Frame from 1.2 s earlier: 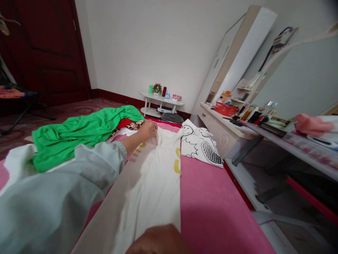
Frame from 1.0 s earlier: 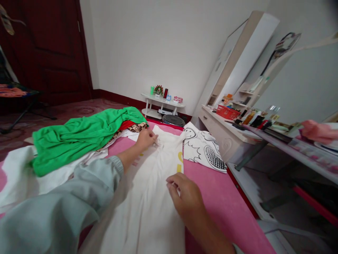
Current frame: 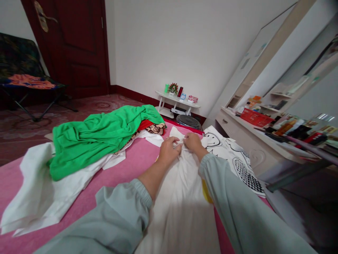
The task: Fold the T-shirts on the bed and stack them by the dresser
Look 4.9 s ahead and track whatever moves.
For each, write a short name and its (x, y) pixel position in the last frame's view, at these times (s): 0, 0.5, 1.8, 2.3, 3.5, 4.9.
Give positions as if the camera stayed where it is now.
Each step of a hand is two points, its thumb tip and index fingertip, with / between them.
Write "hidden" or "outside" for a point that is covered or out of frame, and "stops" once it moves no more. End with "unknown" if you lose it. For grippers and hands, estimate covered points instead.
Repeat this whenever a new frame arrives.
white T-shirt with yellow and pink lettering: (181, 190) (182, 190) (180, 196) (178, 195) (173, 212) (189, 218)
left hand: (178, 145)/(179, 142) (171, 144)/(172, 137) (186, 156)/(189, 155) (186, 163)/(191, 157) (180, 170)/(183, 158) (172, 174)/(167, 165)
right hand: (185, 139)/(184, 136) (196, 146)/(200, 141) (200, 146)/(196, 146) (192, 147)/(193, 142) (201, 180)/(197, 174) (239, 196)/(227, 193)

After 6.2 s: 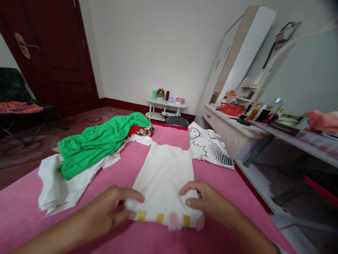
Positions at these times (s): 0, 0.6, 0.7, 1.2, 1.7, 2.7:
white T-shirt with yellow and pink lettering: (166, 185) (166, 186) (166, 186) (166, 186) (166, 186) (159, 185)
left hand: (136, 209)/(139, 198) (169, 161)/(166, 150) (167, 156)/(164, 147) (154, 157)/(148, 146) (167, 161)/(166, 151) (148, 164)/(146, 160)
right hand: (187, 204)/(181, 196) (175, 161)/(180, 152) (178, 159)/(183, 151) (182, 164)/(190, 155) (174, 150)/(181, 142) (165, 175)/(168, 164)

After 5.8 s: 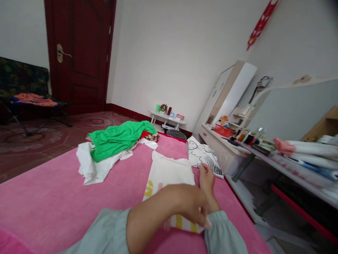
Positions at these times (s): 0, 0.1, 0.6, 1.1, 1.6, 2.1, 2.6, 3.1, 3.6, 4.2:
white T-shirt with yellow and pink lettering: (170, 183) (175, 196) (174, 192) (174, 192) (174, 192) (174, 192) (173, 187) (172, 190) (172, 191) (175, 191)
left hand: (202, 227)/(200, 224) (189, 195)/(190, 194) (173, 176)/(174, 167) (174, 174)/(168, 163) (175, 175)/(169, 163) (161, 182)/(161, 173) (154, 153)/(151, 159) (162, 150)/(157, 154) (159, 147)/(156, 149) (167, 155)/(166, 158)

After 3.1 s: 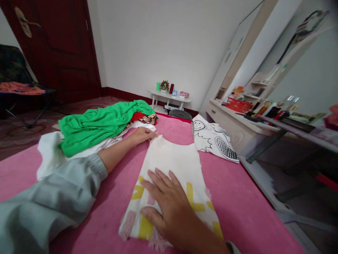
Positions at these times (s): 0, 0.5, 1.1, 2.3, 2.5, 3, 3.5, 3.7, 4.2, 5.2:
white T-shirt with yellow and pink lettering: (173, 185) (173, 184) (176, 189) (173, 187) (173, 188) (176, 192) (181, 194) (180, 193) (183, 190) (212, 150)
left hand: (158, 134)/(154, 139) (155, 131)/(152, 133) (163, 141)/(163, 145) (148, 157)/(145, 155) (151, 165)/(139, 166) (162, 167)/(156, 165) (178, 186)/(185, 182) (167, 175)/(180, 174) (181, 147)/(183, 140) (171, 147)/(173, 141)
right hand: (143, 211)/(143, 181) (141, 210)/(142, 179) (141, 213)/(141, 185) (199, 178)/(209, 182) (198, 183)/(205, 183) (197, 174)/(198, 169) (175, 183)/(179, 168) (177, 187)/(178, 166) (186, 181)/(181, 167) unknown

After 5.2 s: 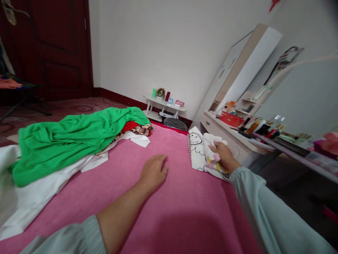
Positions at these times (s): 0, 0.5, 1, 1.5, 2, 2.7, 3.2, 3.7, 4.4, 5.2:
white T-shirt with yellow and pink lettering: (210, 169) (216, 157) (213, 153) (212, 155) (211, 152) (208, 151) (215, 157) stops
left hand: (167, 167)/(169, 158) (168, 167)/(170, 161) (167, 167)/(170, 162) (167, 168)/(170, 166) (167, 168)/(170, 168) (167, 168)/(171, 168) (166, 168)/(169, 165) (169, 195)/(166, 177) (167, 197)/(165, 179) unknown

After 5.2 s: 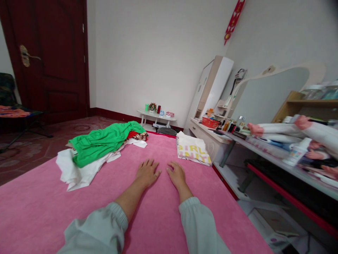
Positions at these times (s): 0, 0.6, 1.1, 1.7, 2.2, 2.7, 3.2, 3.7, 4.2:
right hand: (169, 168)/(168, 164) (162, 174)/(157, 169) (160, 173)/(156, 171) (158, 174)/(155, 171) (157, 174)/(154, 172) (157, 174)/(156, 174) (155, 175)/(154, 174) stops

